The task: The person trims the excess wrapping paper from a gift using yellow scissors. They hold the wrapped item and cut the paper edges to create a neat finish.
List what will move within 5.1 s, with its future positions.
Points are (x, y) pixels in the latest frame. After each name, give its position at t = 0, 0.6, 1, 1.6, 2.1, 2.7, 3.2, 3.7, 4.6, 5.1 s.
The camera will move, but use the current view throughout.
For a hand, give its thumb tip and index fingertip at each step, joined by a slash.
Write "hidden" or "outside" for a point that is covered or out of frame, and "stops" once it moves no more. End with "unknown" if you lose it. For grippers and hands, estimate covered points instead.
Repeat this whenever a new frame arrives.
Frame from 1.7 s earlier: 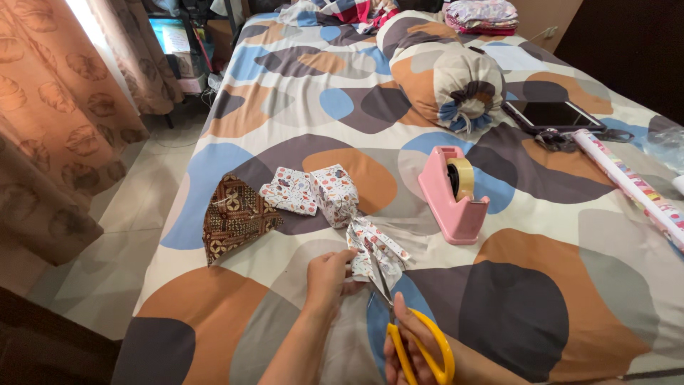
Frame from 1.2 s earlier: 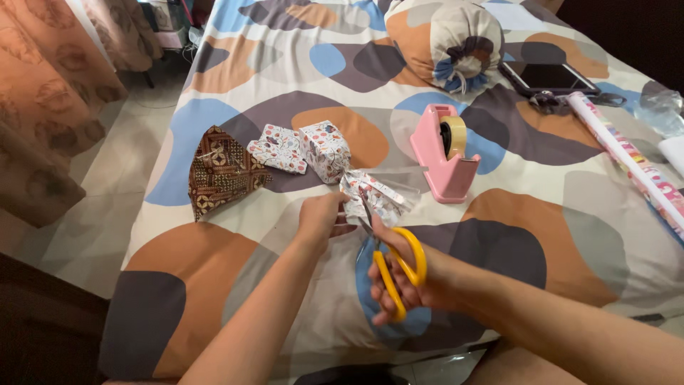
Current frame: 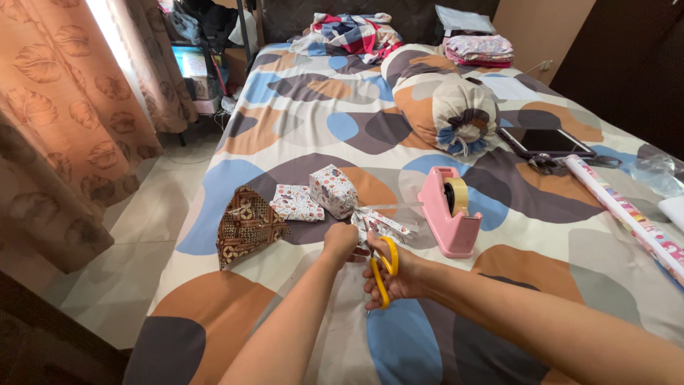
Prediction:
yellow-handled scissors: (379, 261) (378, 262) (385, 268) (383, 274) (385, 275) (379, 263) (383, 256) (383, 250) stops
left hand: (356, 230)/(361, 231) (356, 230)/(362, 237) (357, 237)/(360, 250) (361, 240)/(362, 251) stops
right hand: (371, 231)/(368, 273) (375, 233)/(367, 277) (379, 236)/(372, 281) (377, 241)/(373, 283) (374, 246)/(376, 284) (370, 232)/(371, 272) (372, 227)/(374, 266) (368, 225)/(373, 260) (364, 218)/(372, 255) (367, 218)/(368, 251)

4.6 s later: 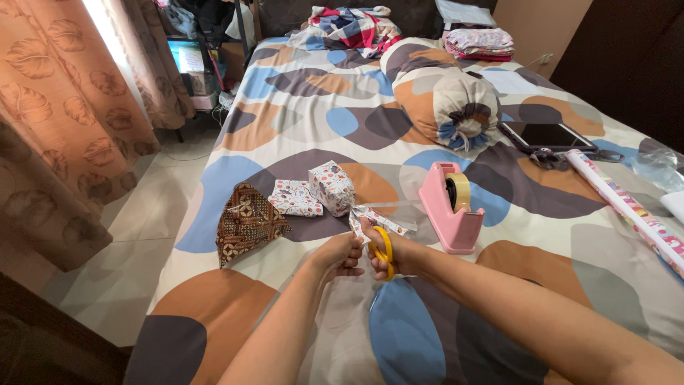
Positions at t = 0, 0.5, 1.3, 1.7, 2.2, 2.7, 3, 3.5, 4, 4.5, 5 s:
yellow-handled scissors: (379, 246) (380, 246) (395, 281) (396, 282) (392, 274) (391, 266) (388, 261) (384, 252) (378, 247) (374, 244) (377, 239)
right hand: (364, 216)/(371, 253) (366, 216)/(367, 249) (385, 248)/(390, 297) (378, 251)/(388, 299) (374, 246)/(385, 292) (375, 238)/(383, 280) (375, 230)/(380, 274) (374, 221)/(376, 265) (371, 216)/(373, 258) (368, 215)/(368, 251) (370, 210)/(372, 249)

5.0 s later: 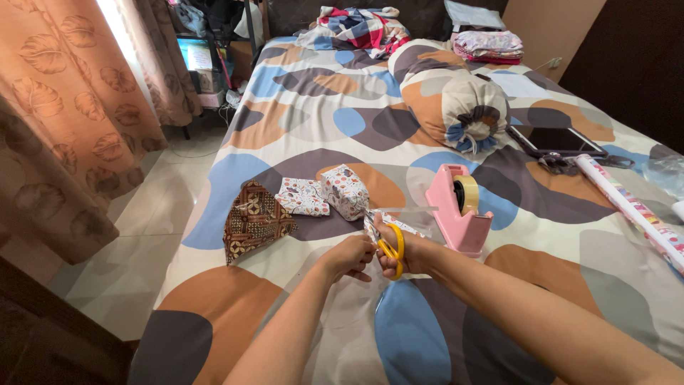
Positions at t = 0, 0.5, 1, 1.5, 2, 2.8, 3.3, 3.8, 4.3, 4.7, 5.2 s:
yellow-handled scissors: (388, 242) (388, 245) (393, 249) (397, 260) (474, 300) (478, 293) stops
gift in white patterned paper with a gathered tail: (361, 209) (362, 209) (366, 210) (366, 209) (365, 210) (361, 227) (362, 234) (359, 234) stops
left hand: (374, 246)/(378, 252) (374, 248)/(381, 249) (377, 251)/(378, 258) (373, 253)/(372, 261) (361, 214)/(360, 222) (355, 232)/(365, 235) (360, 238)/(367, 244) (357, 240)/(364, 244) (359, 240)/(364, 243) (357, 244)/(366, 244) (360, 248)/(369, 245)
right hand: (379, 212)/(380, 251) (377, 216)/(375, 250) (384, 218)/(382, 249) (388, 227)/(387, 274) (466, 306)/(474, 280) (373, 236)/(372, 236) (376, 243)/(368, 238) (365, 233)/(363, 237) (361, 234)/(362, 237) (361, 234)/(360, 238) (361, 239)/(359, 245)

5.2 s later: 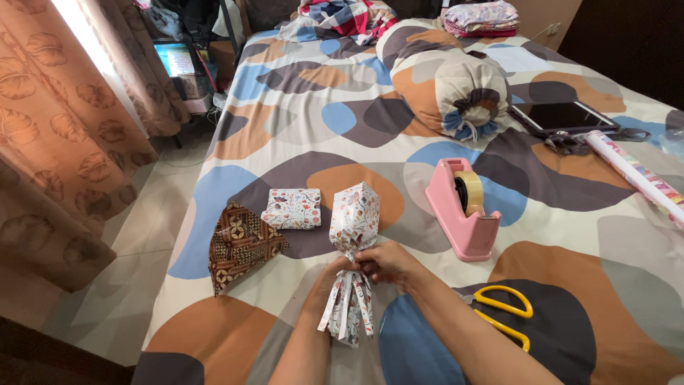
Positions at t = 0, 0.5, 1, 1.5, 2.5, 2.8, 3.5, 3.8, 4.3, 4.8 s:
gift in white patterned paper with a gathered tail: (352, 251) (348, 254) (355, 252) (364, 254) (364, 261) (364, 261) (368, 261) (370, 263) stops
right hand: (358, 254)/(357, 260) (353, 260)/(357, 266) (362, 253)/(364, 262) (368, 256)/(369, 264) (370, 265)/(376, 271) (370, 266)/(375, 272) (376, 262)/(372, 268) (384, 253)/(380, 264) (391, 257)/(384, 263) (395, 259)/(389, 264)

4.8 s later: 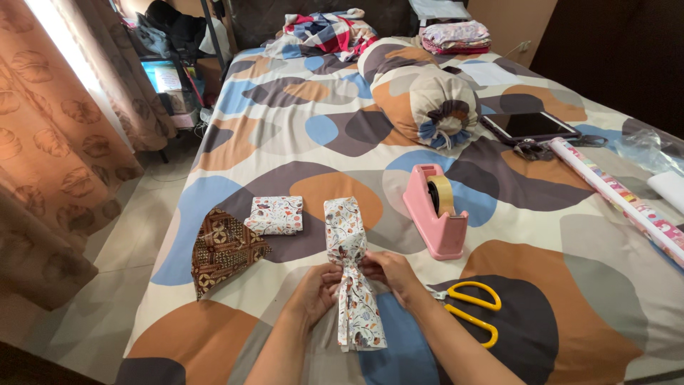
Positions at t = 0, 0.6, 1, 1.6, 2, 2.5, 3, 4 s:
gift in white patterned paper with a gathered tail: (349, 263) (349, 254) (363, 266) (361, 270) (370, 261) (368, 265) (351, 255) (331, 268)
left hand: (336, 269)/(344, 269) (348, 255)/(345, 262) (351, 263)/(357, 271) (363, 282)/(358, 278) (358, 272)/(357, 276) (370, 271)/(366, 272) (358, 257)/(352, 258) (351, 318)/(339, 291)
right hand: (371, 255)/(366, 260) (365, 253)/(353, 259) (380, 263)/(369, 276) (383, 342)/(376, 270) (401, 259)/(391, 250) (380, 244)/(393, 241) (368, 255)/(354, 251) (375, 290)/(366, 282)

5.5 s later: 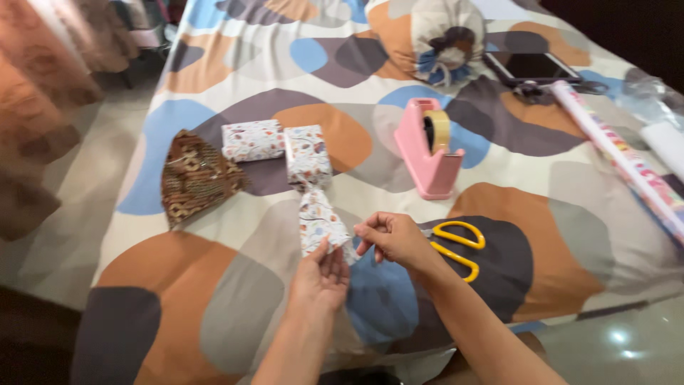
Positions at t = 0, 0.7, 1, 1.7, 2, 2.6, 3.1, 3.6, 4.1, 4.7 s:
yellow-handled scissors: (447, 242) (436, 236) (434, 239) (436, 236) (370, 269) (347, 261) (346, 255) (349, 253) (347, 245) (342, 233)
gift in white patterned paper with a gathered tail: (311, 187) (307, 169) stops
left hand: (324, 240)/(326, 240) (312, 216)/(318, 214) (316, 217)/(318, 214) (318, 221)/(320, 220) (324, 223)/(321, 222) stops
right hand: (362, 227)/(363, 232) (449, 260)/(456, 244) (446, 260)/(450, 238) (421, 248)/(426, 248) (373, 248)/(369, 286) (345, 234)/(350, 274) (343, 234)/(349, 271) (342, 231)/(351, 266) (337, 221)/(351, 259) (331, 207)/(343, 247)

